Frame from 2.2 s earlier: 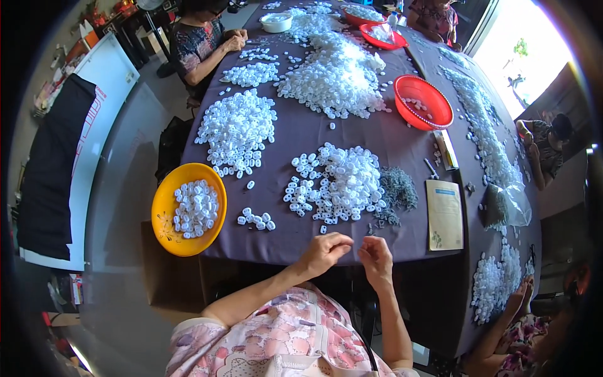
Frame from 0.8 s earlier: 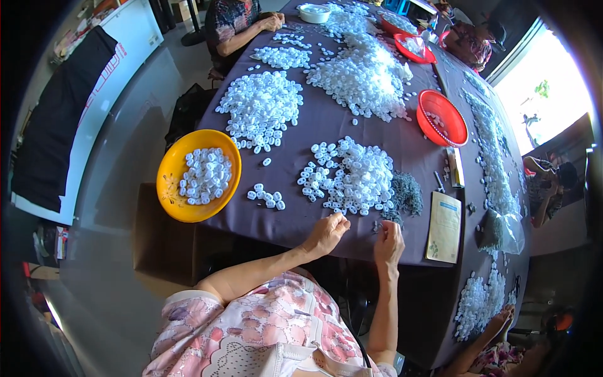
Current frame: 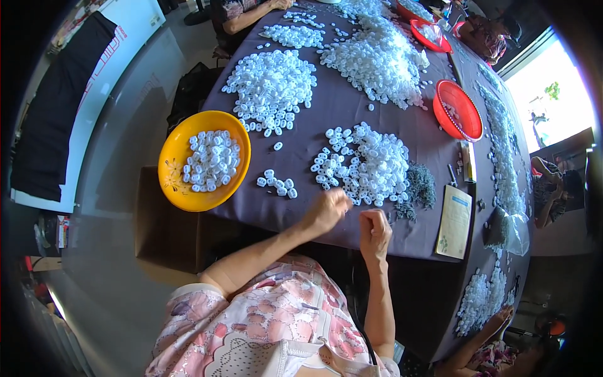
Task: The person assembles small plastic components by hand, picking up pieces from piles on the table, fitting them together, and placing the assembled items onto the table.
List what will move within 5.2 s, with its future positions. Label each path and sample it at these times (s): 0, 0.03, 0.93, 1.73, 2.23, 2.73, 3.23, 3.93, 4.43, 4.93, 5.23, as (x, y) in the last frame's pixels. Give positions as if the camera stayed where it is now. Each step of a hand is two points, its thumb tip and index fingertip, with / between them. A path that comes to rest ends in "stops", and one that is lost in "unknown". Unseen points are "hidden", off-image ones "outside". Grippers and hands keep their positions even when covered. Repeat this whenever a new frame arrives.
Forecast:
white oval plastic shell: hidden hidden (330, 138) (333, 212) (331, 219) stops
left hand: (349, 200)/(343, 209) (345, 189)/(340, 197) (326, 149)/(328, 147) (335, 210)/(335, 209) (332, 217)/(332, 219) stops
right hand: (363, 216)/(364, 215) (367, 215)/(368, 215) (372, 215)/(372, 215) (339, 212)/(339, 212) (346, 217)/(343, 218) (343, 219)/(340, 217) (340, 220)/(338, 219) (342, 222)/(341, 216) (379, 204)/(382, 200) stops

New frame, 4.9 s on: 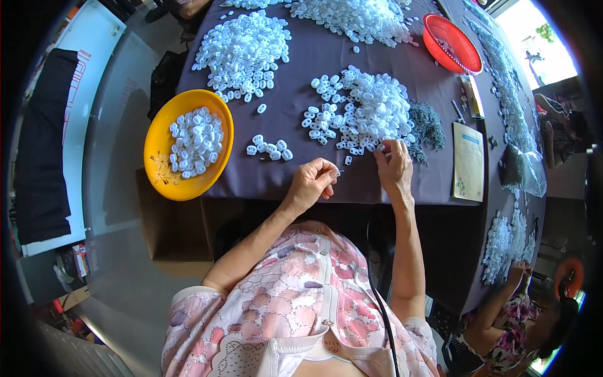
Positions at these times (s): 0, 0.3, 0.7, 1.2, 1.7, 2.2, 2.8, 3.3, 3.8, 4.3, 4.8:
white oval plastic cover: hidden hidden (376, 152) (381, 162) (359, 175) (340, 163) (336, 164) (339, 170) hidden hidden hidden
right hand: (379, 152)/(384, 146) (378, 152)/(382, 146) (379, 156)/(377, 148) (380, 161)/(381, 157) (362, 177)/(365, 175) (343, 163)/(343, 158) (336, 169)/(337, 160) (339, 174)/(339, 167) (348, 184)/(344, 177) stops

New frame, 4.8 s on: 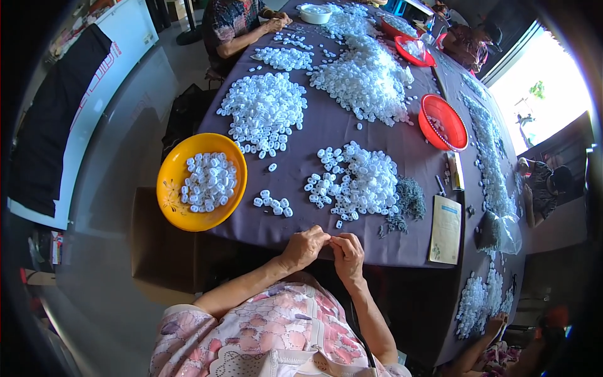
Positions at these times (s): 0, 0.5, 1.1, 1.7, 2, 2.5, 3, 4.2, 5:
white oval plastic shell: hidden hidden hidden hidden hidden (328, 232) (289, 218) hidden hidden
white oval plastic cover: hidden hidden hidden hidden hidden (329, 233) (290, 218) hidden hidden
left hand: (327, 240)/(327, 239) (326, 241)/(327, 241) (325, 240)/(326, 241) (320, 248)/(324, 244) (323, 242)/(321, 244) (326, 227)/(321, 233) (289, 216)/(288, 222) (279, 206)/(279, 196) (330, 211)/(331, 209)
right hand: (333, 242)/(334, 239) (334, 243)/(335, 240) (335, 243)/(335, 236) (332, 248)/(331, 240) (331, 248)/(332, 237) (327, 239)/(334, 229) (370, 244)/(370, 240) (390, 235)/(390, 232) (389, 235)/(390, 231)

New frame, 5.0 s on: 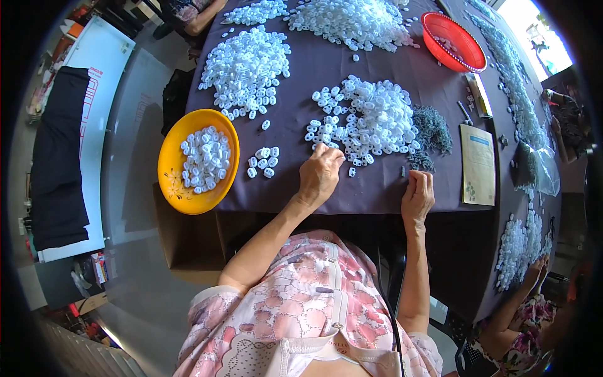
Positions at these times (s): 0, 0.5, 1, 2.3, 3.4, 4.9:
white oval plastic shell: hidden (342, 184) (346, 184) (345, 189) stops
small gray insert: hidden (348, 182) (349, 181) (349, 189) stops
left hand: (341, 158)/(341, 157) (342, 182)/(346, 180) (347, 184)/(348, 183) (346, 184)/(346, 187) stops
right hand: (415, 176)/(414, 172) (352, 184)/(351, 182) (352, 184)/(352, 181) (353, 189)/(352, 182) (353, 194)/(352, 185) (349, 190)/(349, 191)

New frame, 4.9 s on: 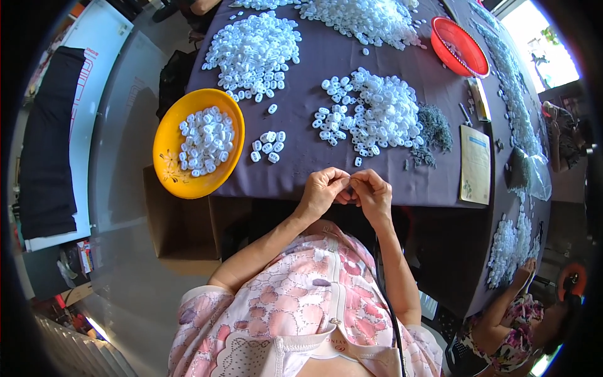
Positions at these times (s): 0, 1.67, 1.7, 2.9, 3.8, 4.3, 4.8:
white oval plastic shell: (348, 182) (329, 166) (329, 166) (339, 167) (342, 176) stops
white oval plastic cover: hidden (342, 160) (342, 160) (343, 167) (347, 168) (351, 171) (355, 173)
left hand: (347, 177)/(350, 179) (329, 160)/(330, 163) (329, 160)/(330, 163) (337, 167)/(341, 162) (339, 173)/(340, 174) stops
right hand: (352, 180)/(352, 181) (341, 159)/(340, 152) (341, 159)/(340, 151) (347, 170)/(345, 163) (348, 170)/(348, 166) (360, 168)/(357, 158) (355, 174)/(350, 166)

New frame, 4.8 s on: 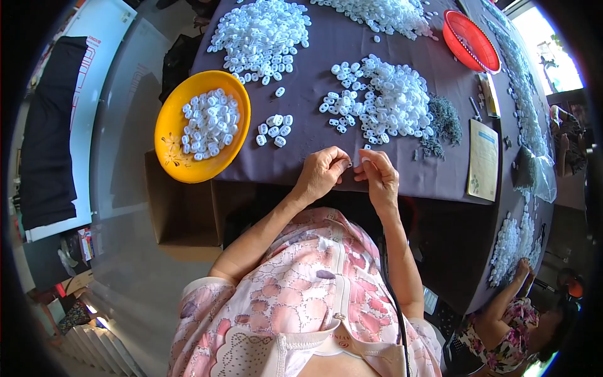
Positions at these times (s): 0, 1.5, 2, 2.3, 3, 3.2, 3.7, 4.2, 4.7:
white oval plastic shell: (348, 164) hidden hidden hidden hidden hidden (347, 162) (333, 169) (335, 172)
white oval plastic cover: (364, 161) hidden hidden hidden hidden hidden (351, 162) (335, 168) (336, 171)
left hand: (347, 160)/(347, 163) (350, 162)/(353, 157) (352, 164)/(354, 160) (352, 165)/(352, 162) (350, 170)/(351, 165) (351, 168)/(351, 164) (348, 161)/(349, 165) (328, 162)/(334, 167) (327, 165)/(332, 169)
right hand: (364, 162)/(359, 154) (358, 166)/(356, 162) (360, 166)/(360, 162) (359, 168)/(359, 164) (360, 169)/(357, 167) (360, 168)/(357, 165) (354, 164)/(355, 161) (340, 168)/(340, 162) (342, 168)/(340, 164)

